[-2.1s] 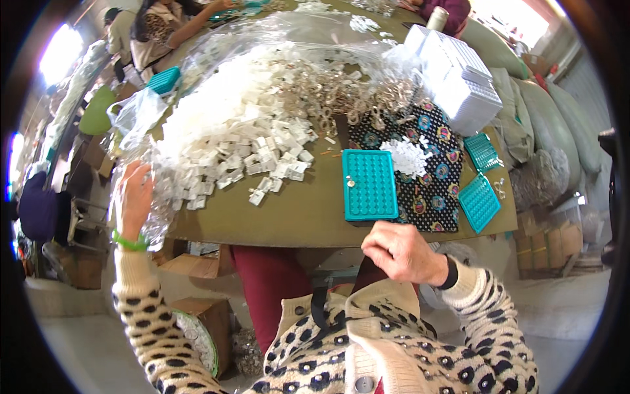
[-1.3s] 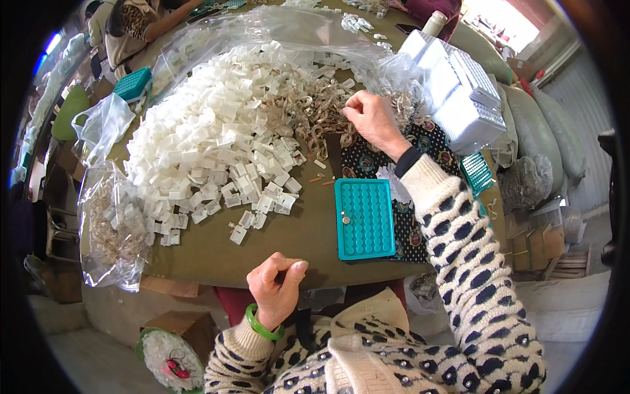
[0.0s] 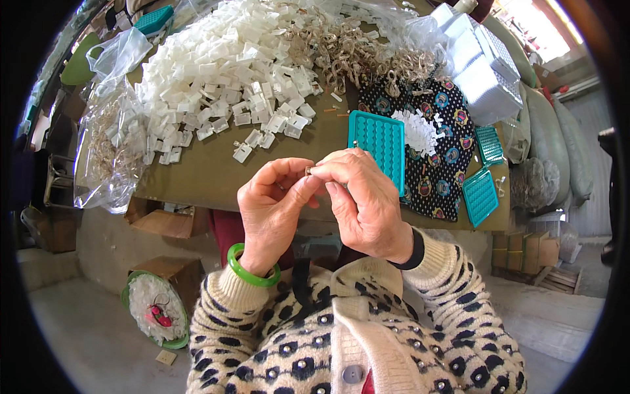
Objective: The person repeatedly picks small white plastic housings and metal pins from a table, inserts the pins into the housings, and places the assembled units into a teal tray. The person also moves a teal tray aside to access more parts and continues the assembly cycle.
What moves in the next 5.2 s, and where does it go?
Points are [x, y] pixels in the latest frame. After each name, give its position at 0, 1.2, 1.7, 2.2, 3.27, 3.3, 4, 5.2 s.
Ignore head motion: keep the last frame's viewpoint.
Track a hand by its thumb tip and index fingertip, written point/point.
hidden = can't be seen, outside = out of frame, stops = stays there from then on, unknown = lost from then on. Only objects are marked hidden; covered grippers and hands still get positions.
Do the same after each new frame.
coiled wire string with small switch: [309, 171] [323, 187] [322, 194] [317, 195] [322, 204] [322, 204] [332, 213] [322, 210]
left hand: [314, 179]/[309, 163] [316, 200]/[314, 190] [299, 194]/[310, 199] [286, 189]/[308, 191] [296, 199]/[315, 206] [296, 199]/[314, 206] [312, 213]/[331, 212] [242, 151]/[236, 148]
right hand: [328, 182]/[322, 171] [336, 194]/[334, 185] [335, 196]/[338, 195] [346, 205]/[347, 206] [332, 211]/[333, 210] [332, 212]/[334, 210] [348, 208]/[350, 207] [331, 212]/[330, 209]

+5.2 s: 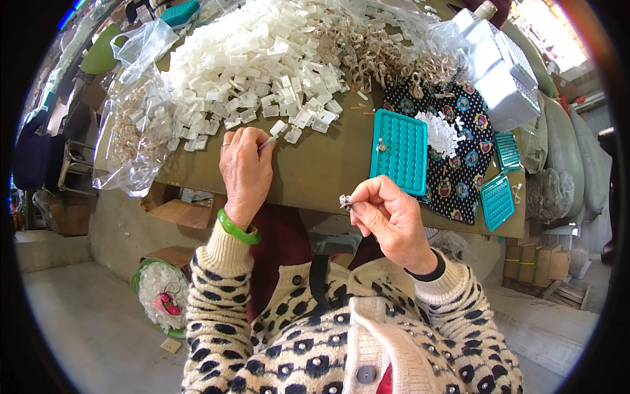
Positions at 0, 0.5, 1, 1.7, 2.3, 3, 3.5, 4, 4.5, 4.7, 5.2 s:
coiled wire string with small switch: [346, 202] [357, 203] [361, 191] [356, 201] [350, 197] [348, 201] [339, 204] [337, 202] [348, 197] [349, 195] [345, 192]
white hinged plastic housing: [264, 144] [342, 197] [345, 185] [349, 191] [342, 189] [337, 190] [337, 191] [340, 191] [348, 181] stops
silver button cells: [381, 147] [381, 147] [381, 147] [381, 147] [381, 147] [381, 147] [381, 147] [381, 152] [380, 153] [379, 152] [374, 172]
left hand: [268, 143]/[262, 139] [343, 218]/[340, 194] [338, 197]/[344, 178] [346, 214]/[338, 189] [341, 201]/[335, 187] [335, 200]/[333, 183] [331, 204]/[335, 189] [340, 205]/[340, 192] [347, 198]/[351, 186] [350, 197]/[352, 176] [346, 200]/[343, 176]
right hand: [355, 205]/[354, 201] [364, 206]/[366, 203] [372, 198]/[371, 193] [367, 197]/[362, 196] [366, 206]/[370, 201] [356, 205]/[360, 206] [389, 152]/[388, 146] [389, 144]/[386, 140] [385, 155]/[388, 153] [383, 157]/[385, 154] [378, 176]/[383, 172]

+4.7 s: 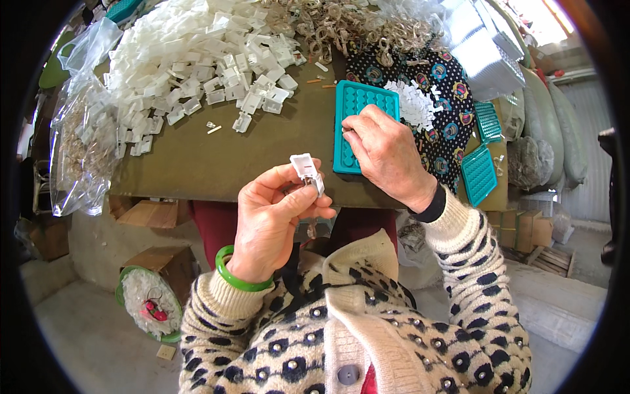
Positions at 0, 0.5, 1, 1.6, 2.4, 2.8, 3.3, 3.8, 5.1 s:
empty teal battery tray: [364, 114] [364, 114] [364, 114] [364, 114] [428, 105] [520, 160] [482, 167] [480, 173] [481, 168]
coiled wire string with small switch: [311, 184] [307, 182] [319, 188] [314, 227] [304, 194] [298, 191] [296, 189] [295, 192] hidden
white hinged plastic housing: [308, 173] [308, 165] [322, 172] [305, 167] [279, 152] [273, 149] [269, 150] [270, 149] [317, 169]
silver button cells: [345, 130] [338, 156] [327, 182] hidden hidden hidden hidden hidden hidden
left hand: [312, 187]/[314, 162] [309, 191]/[303, 162] [320, 197]/[316, 170] [304, 182]/[302, 170] [282, 163]/[275, 155] [275, 160]/[270, 153] [271, 160]/[265, 151] [271, 162]/[266, 153] [316, 179]/[320, 168]
right hand: [349, 135]/[352, 131] [345, 159]/[350, 155] [344, 193]/[342, 183] [354, 184]/[355, 176] [428, 150]/[439, 151] [513, 186]/[516, 189] [459, 183]/[465, 180] [480, 202]/[484, 192] [381, 102]/[380, 96]

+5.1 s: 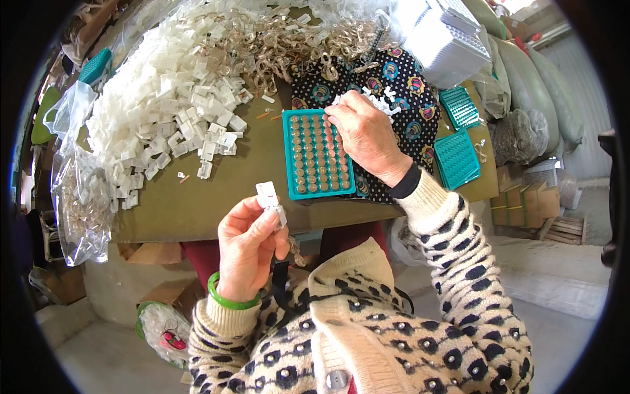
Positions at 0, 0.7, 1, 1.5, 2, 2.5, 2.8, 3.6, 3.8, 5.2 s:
coiled wire string with small switch: hidden [277, 200] [276, 206] [275, 217] [280, 228] [279, 231] [278, 232] [308, 248] [309, 252] hidden
white hinged plastic housing: [271, 202] [277, 187] [278, 195] [278, 207] [281, 217] [285, 227] [285, 233] [276, 230] [281, 230] [294, 227]
silver button cells: hidden [283, 203] [284, 211] [285, 219] [286, 228] [287, 236] hidden hidden hidden hidden
left hand: [270, 212]/[275, 200] [267, 205]/[276, 181] [266, 213]/[273, 194] [269, 222]/[270, 207] [277, 236]/[275, 221] [272, 239]/[274, 220] [274, 237]/[271, 219] [261, 232]/[268, 222] [268, 231]/[272, 220] [278, 229]/[284, 214]
right hand: [334, 118]/[331, 113] [294, 193]/[291, 186] [293, 200]/[289, 191] [286, 220]/[287, 209] [282, 220]/[273, 187] [296, 209]/[288, 200] [288, 221]/[278, 217] [351, 201]/[343, 185] [383, 142]/[374, 123] [393, 147]/[394, 150]

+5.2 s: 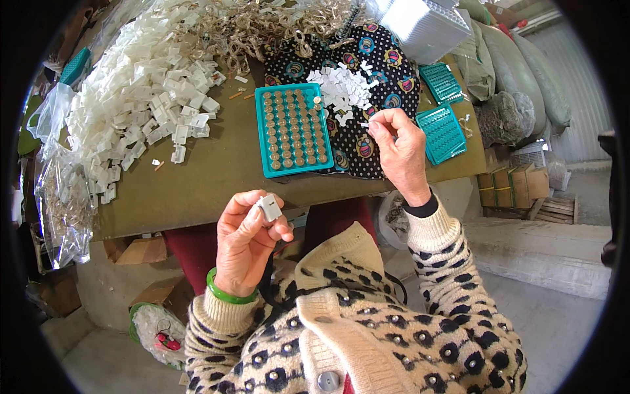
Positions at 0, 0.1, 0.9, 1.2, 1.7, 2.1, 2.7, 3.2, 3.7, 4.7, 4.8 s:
white hinged plastic housing: [270, 207] [272, 207] [274, 210] [277, 212] [275, 215] [276, 215] [264, 213] [244, 194] [245, 200] [200, 207] [195, 211]
second coiled wire string with small switch: hidden hidden hidden hidden hidden hidden [283, 49] [296, 46] [305, 45] [187, 203] [180, 213]
small white plastic tab: [365, 125] [367, 124] [314, 179] [288, 208] [281, 210] hidden hidden hidden hidden hidden hidden
left hand: [253, 210]/[259, 193] [254, 210]/[261, 193] [258, 211]/[264, 196] [259, 212]/[268, 196] [260, 216]/[267, 198] [261, 215]/[266, 200] [250, 212]/[254, 200] [225, 191]/[238, 174] [235, 193]/[239, 181] [219, 192]/[214, 169] [210, 198]/[210, 182]
right hand: [372, 121]/[374, 124] [374, 119]/[374, 123] [373, 142]/[374, 146] [297, 204]/[301, 202] [292, 205]/[295, 204] [287, 209]/[289, 209] [283, 204]/[280, 205] [297, 53]/[301, 54] [302, 33]/[312, 37] [242, 177]/[254, 175] [244, 173]/[257, 165]

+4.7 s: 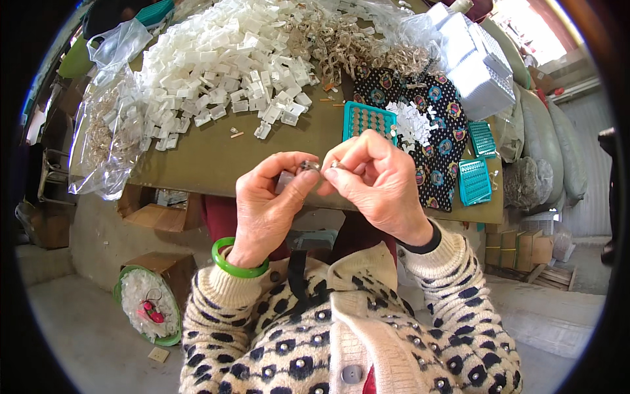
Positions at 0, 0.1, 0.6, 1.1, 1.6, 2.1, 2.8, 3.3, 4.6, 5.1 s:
white hinged plastic housing: [285, 181] [281, 183] [294, 196] [292, 201] [295, 205] hidden hidden [297, 235] hidden hidden
second white hinged plastic housing: [263, 130] [263, 130] [263, 130] [263, 130] [263, 130] [263, 130] [263, 130] [263, 130] [276, 134] [324, 162]
second coiled wire string with small switch: [315, 166] [312, 172] [314, 188] [319, 191] [321, 195] [321, 195] [325, 206] [321, 216] [339, 187] [365, 170]
left hand: [312, 174]/[309, 153] [303, 176]/[303, 163] [314, 193]/[313, 170] [314, 200]/[314, 182] [316, 200]/[316, 186] [306, 198]/[309, 187] [295, 205]/[303, 211] [296, 205]/[301, 216] [281, 140]/[270, 123] [334, 178]/[332, 164]
right hand: [337, 167]/[351, 169] [346, 164]/[358, 161] [333, 190]/[328, 182] [333, 197]/[334, 193] [333, 195]/[332, 188] [333, 201]/[331, 194] [332, 209]/[333, 208] [325, 226]/[326, 213] [338, 194]/[338, 189] [364, 178]/[363, 169]

